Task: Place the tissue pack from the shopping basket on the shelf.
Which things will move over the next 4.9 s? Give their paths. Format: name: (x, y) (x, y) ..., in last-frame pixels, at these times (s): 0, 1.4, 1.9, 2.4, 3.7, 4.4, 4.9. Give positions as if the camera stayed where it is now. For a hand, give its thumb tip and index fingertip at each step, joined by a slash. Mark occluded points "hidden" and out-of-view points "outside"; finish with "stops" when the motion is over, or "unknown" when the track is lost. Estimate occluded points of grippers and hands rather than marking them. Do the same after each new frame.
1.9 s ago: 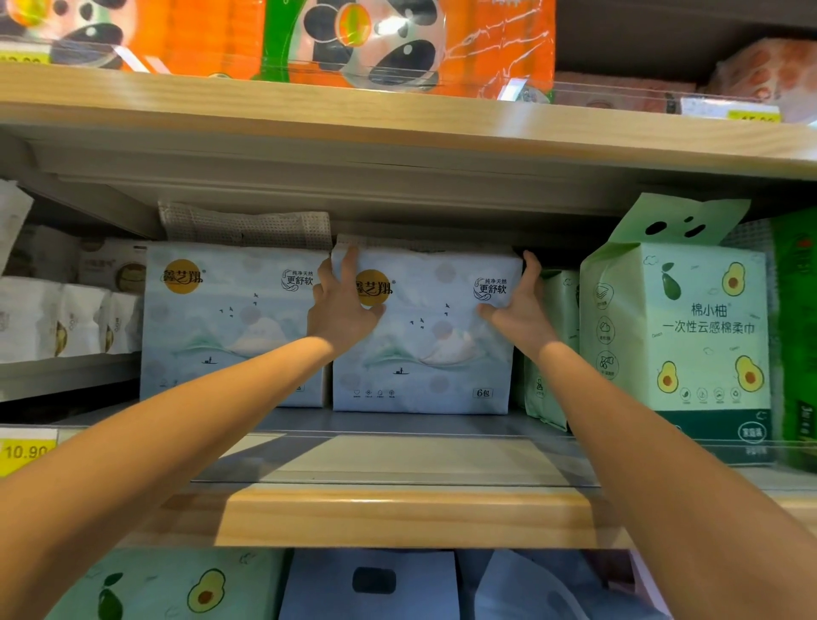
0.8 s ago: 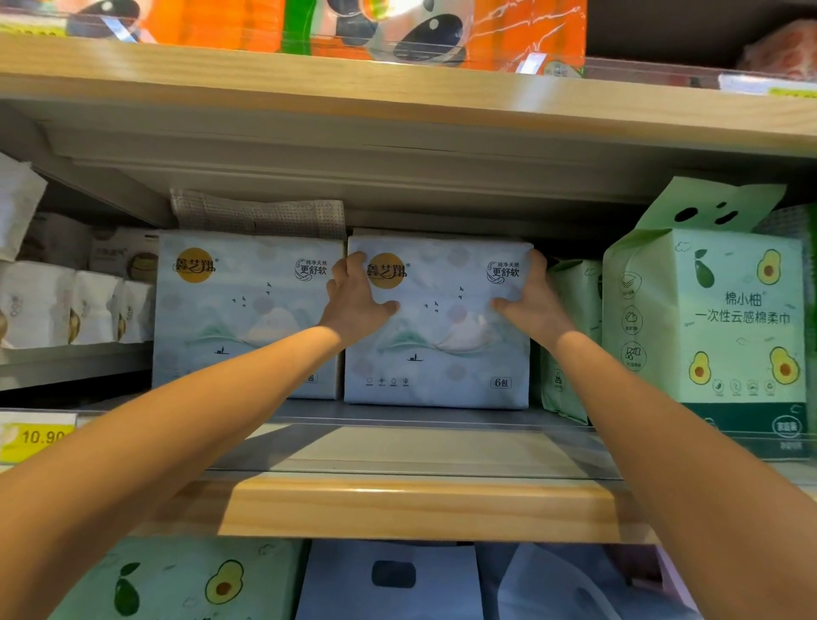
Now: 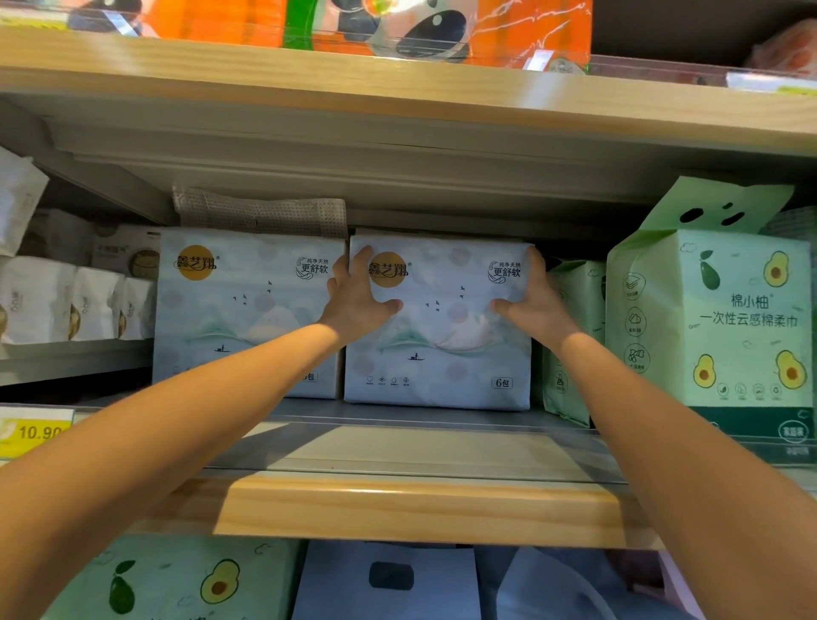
light blue tissue pack: (439, 322) (441, 323) (442, 323) (444, 323) (441, 321) (465, 322) (466, 323)
left hand: (399, 298)/(369, 245) (402, 282)/(362, 224) (406, 278)/(361, 218) (397, 287)/(348, 226) (391, 300)/(366, 240) (412, 306)/(387, 242) (419, 302)/(386, 240)
right hand: (491, 300)/(528, 249) (493, 287)/(545, 234) (490, 279)/(551, 228) (500, 301)/(531, 274) (506, 305)/(529, 276) (536, 299)/(552, 275) (522, 291)/(533, 270)

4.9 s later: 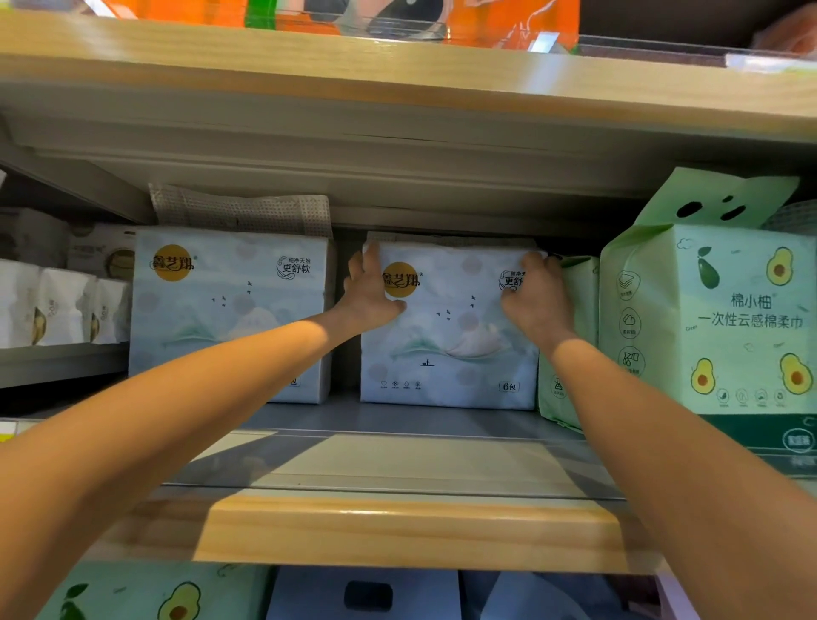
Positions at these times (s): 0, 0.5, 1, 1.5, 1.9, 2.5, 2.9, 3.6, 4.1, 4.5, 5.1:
left hand: (405, 303)/(371, 239) (408, 307)/(371, 239) (410, 310)/(382, 253) (435, 590)/(384, 442) unknown
right hand: (513, 291)/(524, 269) (496, 285)/(508, 264) (479, 308)/(490, 270) (572, 529)/(562, 434) unknown

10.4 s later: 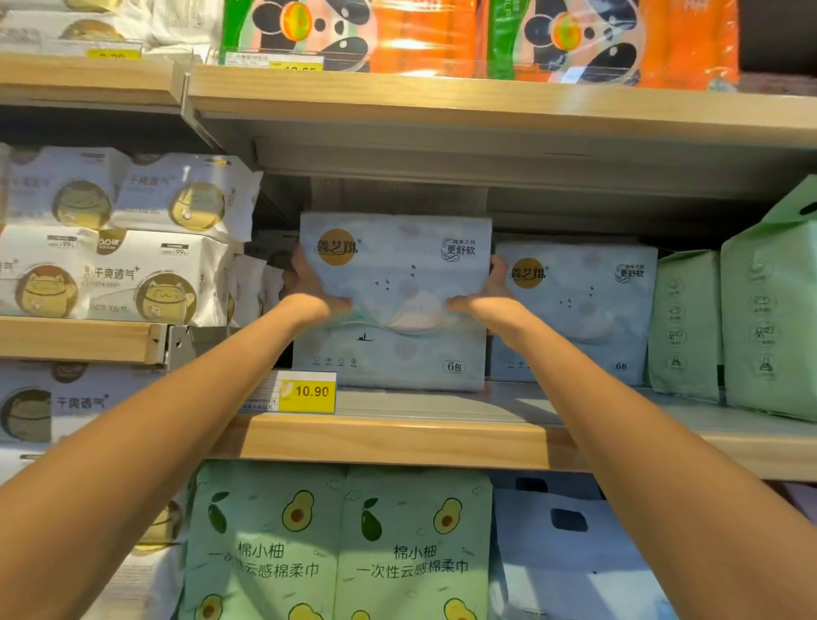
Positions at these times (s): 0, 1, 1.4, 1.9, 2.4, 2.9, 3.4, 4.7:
left hand: (355, 290)/(301, 242) (357, 290)/(298, 240) (367, 291)/(327, 266) (460, 326)/(423, 268) (706, 607)/(621, 478) unknown
right hand: (447, 298)/(484, 260) (448, 301)/(493, 257) (464, 293)/(513, 250) (547, 328)/(557, 288) (816, 588)/(758, 472) unknown

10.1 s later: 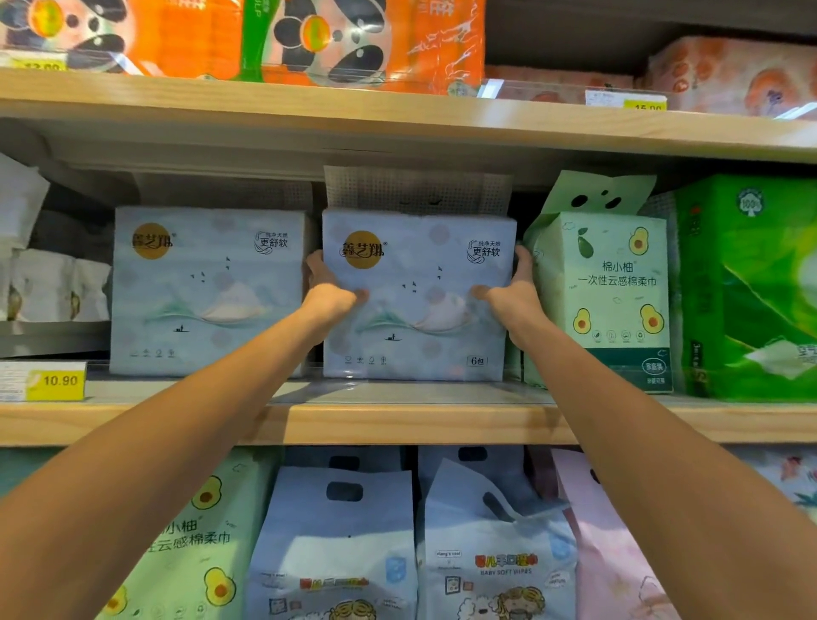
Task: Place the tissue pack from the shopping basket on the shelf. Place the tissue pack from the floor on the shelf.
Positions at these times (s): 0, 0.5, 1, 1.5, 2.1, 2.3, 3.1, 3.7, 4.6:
light blue tissue pack: (416, 295) (414, 297) (414, 297) (414, 298) (413, 298) (415, 298) (459, 304) (459, 304) hidden
left hand: (363, 288)/(323, 255) (372, 285)/(317, 247) (374, 288)/(314, 246) (375, 290)/(316, 247) (369, 284)/(325, 235) (373, 284)/(333, 232) (544, 397)/(505, 335) outside unknown
right hand: (473, 290)/(506, 247) (466, 293)/(488, 251) (457, 294)/(491, 252) (457, 299)/(489, 252) (463, 294)/(503, 249) (464, 299)/(500, 252) (612, 396)/(597, 351) outside unknown

